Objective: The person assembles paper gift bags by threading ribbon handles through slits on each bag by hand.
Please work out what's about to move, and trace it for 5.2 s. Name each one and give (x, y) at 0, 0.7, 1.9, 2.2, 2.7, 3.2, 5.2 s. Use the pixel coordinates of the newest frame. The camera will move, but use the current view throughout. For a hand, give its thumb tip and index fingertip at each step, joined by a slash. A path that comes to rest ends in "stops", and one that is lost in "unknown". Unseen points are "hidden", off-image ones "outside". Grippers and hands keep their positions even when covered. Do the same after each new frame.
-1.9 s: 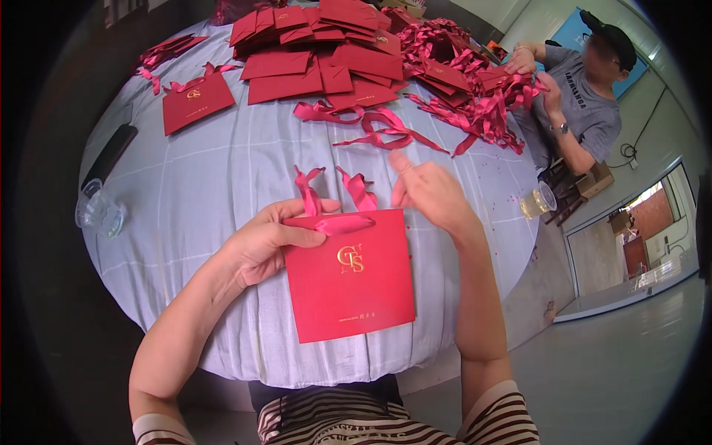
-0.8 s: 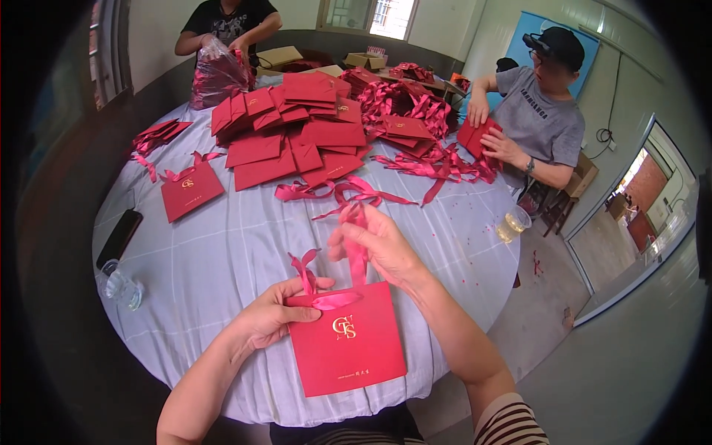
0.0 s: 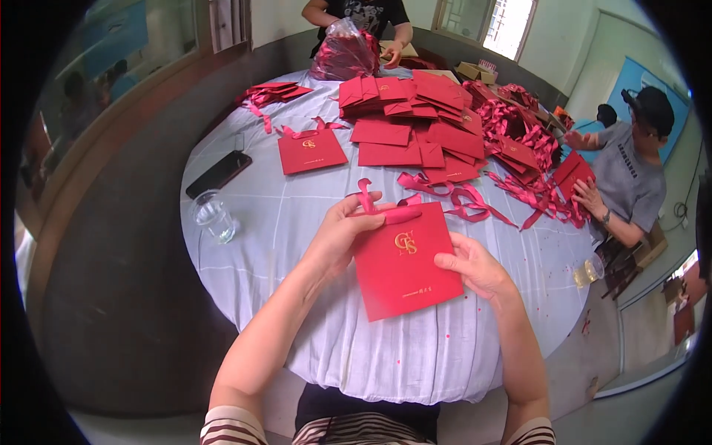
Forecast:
red paper gift bag: (407, 260) (311, 113) (311, 146) stops
red paper gift bag: hidden hidden (435, 227) (441, 255) (463, 273) (462, 277) (420, 263)
pink satin ribbon: (478, 208) (478, 208) (478, 208) (478, 208) (478, 208) (478, 208) (456, 274)
left hand: (381, 208)/(381, 194) (394, 224)/(406, 224) (387, 217)/(387, 212) (405, 242)/(407, 203) (409, 271)/(442, 248) (424, 306)/(448, 298) (402, 240)/(412, 231)
right hand: (435, 258)/(423, 239) (343, 110)/(350, 112) (484, 241)/(485, 235) (488, 278)/(492, 251) (481, 286)/(487, 253) (481, 299)/(488, 266) (434, 252)/(442, 251)

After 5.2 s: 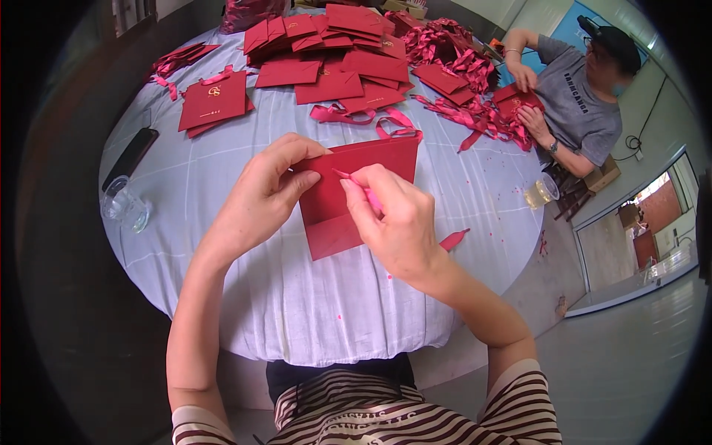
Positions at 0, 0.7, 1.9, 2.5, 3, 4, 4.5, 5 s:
red paper gift bag: (339, 200) (348, 202) (354, 215) (370, 213) (360, 220) (350, 206) (377, 194) (369, 192)
pink satin ribbon: (378, 206) (445, 243) (445, 243) (442, 247) (396, 258) (379, 238) stops
left hand: (313, 177)/(323, 165) (324, 185)/(325, 171) (326, 198)/(337, 184) (332, 205)/(346, 185) (332, 206)/(355, 178) (306, 175)/(313, 167) (323, 170)/(332, 158) (318, 170)/(324, 157)
right hand: (351, 184)/(361, 181) (349, 191)/(357, 190) (351, 200)/(357, 197) (349, 195)/(361, 205) (365, 202)/(379, 173) (342, 165)/(348, 171) (345, 160)/(346, 157) (332, 154)/(338, 156)

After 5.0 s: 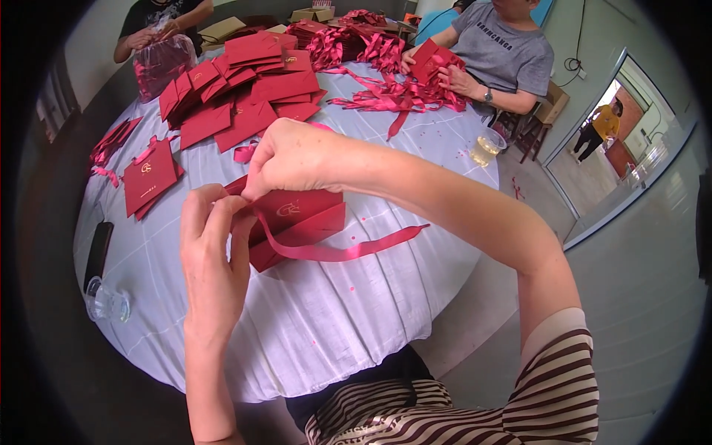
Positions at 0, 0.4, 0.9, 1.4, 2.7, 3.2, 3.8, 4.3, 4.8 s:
red paper gift bag: (294, 220) (292, 215) (291, 215) (253, 181) (274, 245) (278, 229) (289, 232) (305, 234) (318, 219)
pink satin ribbon: (323, 253) (309, 243) (293, 235) (238, 214) (297, 230) (319, 255) (331, 263) (340, 269) (338, 268)
left hand: (241, 217)/(240, 205) (249, 227)/(250, 212) (264, 234)/(258, 222) (216, 215)/(210, 209) (238, 202)/(238, 199) (260, 189)/(260, 179) (272, 198)/(278, 185) (289, 209)/(290, 191) (298, 213)/(306, 192)
right hand: (249, 198)/(257, 196) (230, 162)/(240, 164) (203, 142)/(213, 148) (239, 218)/(258, 192) (308, 195)/(298, 203) (313, 194)/(308, 201) (312, 209)/(315, 217) (317, 209)/(322, 221) (314, 198)/(317, 205)

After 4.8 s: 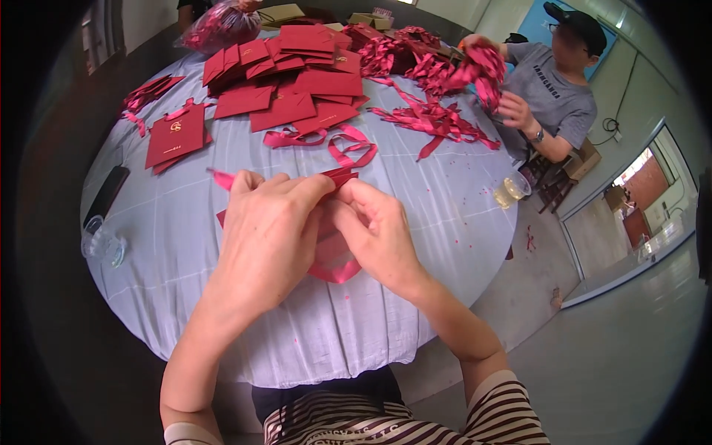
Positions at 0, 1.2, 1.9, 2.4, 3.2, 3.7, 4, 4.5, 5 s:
red paper gift bag: (176, 136) (179, 138) (422, 113) (327, 110) stops
red paper gift bag: (179, 159) (182, 165) (405, 123) (401, 138) (401, 138) (401, 138) (401, 138) hidden hidden
red paper gift bag: (328, 222) (168, 279) (268, 247) (283, 236) (301, 244) stops
pink satin ribbon: (336, 275) (120, 269) (294, 274) (318, 246) (326, 244) (326, 248) (314, 241) (305, 180) (310, 159)
left hand: (310, 212)/(323, 193) (190, 311)/(186, 271) (246, 237)/(253, 222) (277, 205)/(285, 189) (287, 225)/(287, 194) (288, 235)/(293, 217) (285, 239)/(294, 222) (290, 240)/(299, 227) (281, 232)/(285, 217)
right hand: (329, 201)/(331, 208) (186, 140)/(198, 127) (433, 117)/(436, 116) (370, 171)/(365, 166) (317, 190)/(328, 185) (304, 210)/(313, 210) (286, 158)/(286, 159) (315, 142)/(289, 159) (297, 167)/(291, 181)

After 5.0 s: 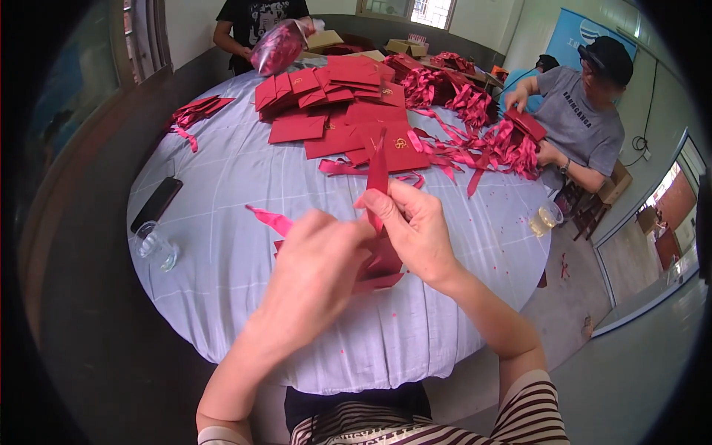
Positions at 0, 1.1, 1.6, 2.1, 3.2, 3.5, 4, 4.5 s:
red paper gift bag: (394, 146) (394, 146) (394, 146) (394, 146) (397, 103) (331, 105) (226, 148) (232, 167)
red paper gift bag: (373, 261) (344, 301) (352, 305) (351, 309) (361, 315) (361, 314) (367, 313) (365, 303)
pink satin ribbon: (377, 189) (340, 270) (345, 271) (344, 266) (358, 278) (357, 277) (368, 275) (361, 263)
left hand: (352, 251)/(359, 238) (307, 203)/(314, 223) (310, 243)/(332, 254) (317, 240)/(324, 250) (339, 253)/(344, 265) (339, 254)/(344, 265) (348, 249)/(358, 260) (339, 241)/(347, 251)
right hand: (367, 196)/(359, 208) (344, 224)/(345, 229) (354, 219)/(353, 230) (354, 230)/(353, 238) (422, 123)/(417, 120) (360, 130)/(353, 133) (249, 158)/(249, 170) (320, 179)/(324, 193)

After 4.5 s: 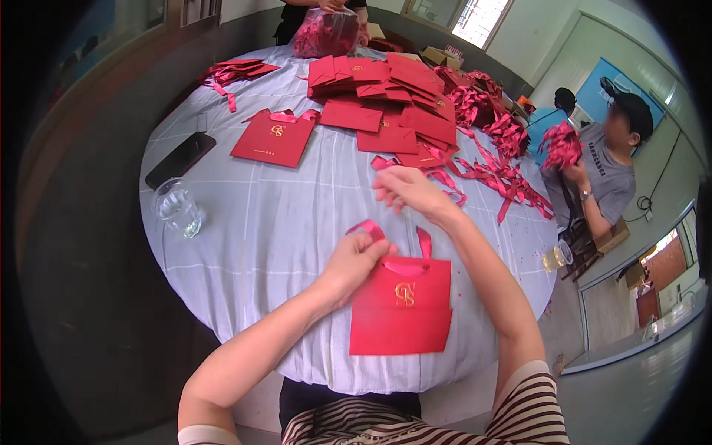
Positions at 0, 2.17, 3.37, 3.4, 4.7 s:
red paper gift bag: (402, 306) (444, 250) (432, 226) (429, 226) (436, 221)
pink satin ribbon: (405, 267) (466, 223) (453, 200) (450, 199) (447, 182)
clear plastic cup: (179, 208) (179, 208) (186, 211) (178, 214) (405, 350)
left hand: (387, 241)/(392, 252) (397, 242)/(427, 231) (206, 221)/(164, 211) (198, 223)/(155, 214) (430, 395)/(420, 296)
right hand: (378, 175)/(374, 189) (472, 248)/(473, 237) (477, 228)/(479, 221) (476, 228)/(478, 220) (464, 219)/(470, 209)

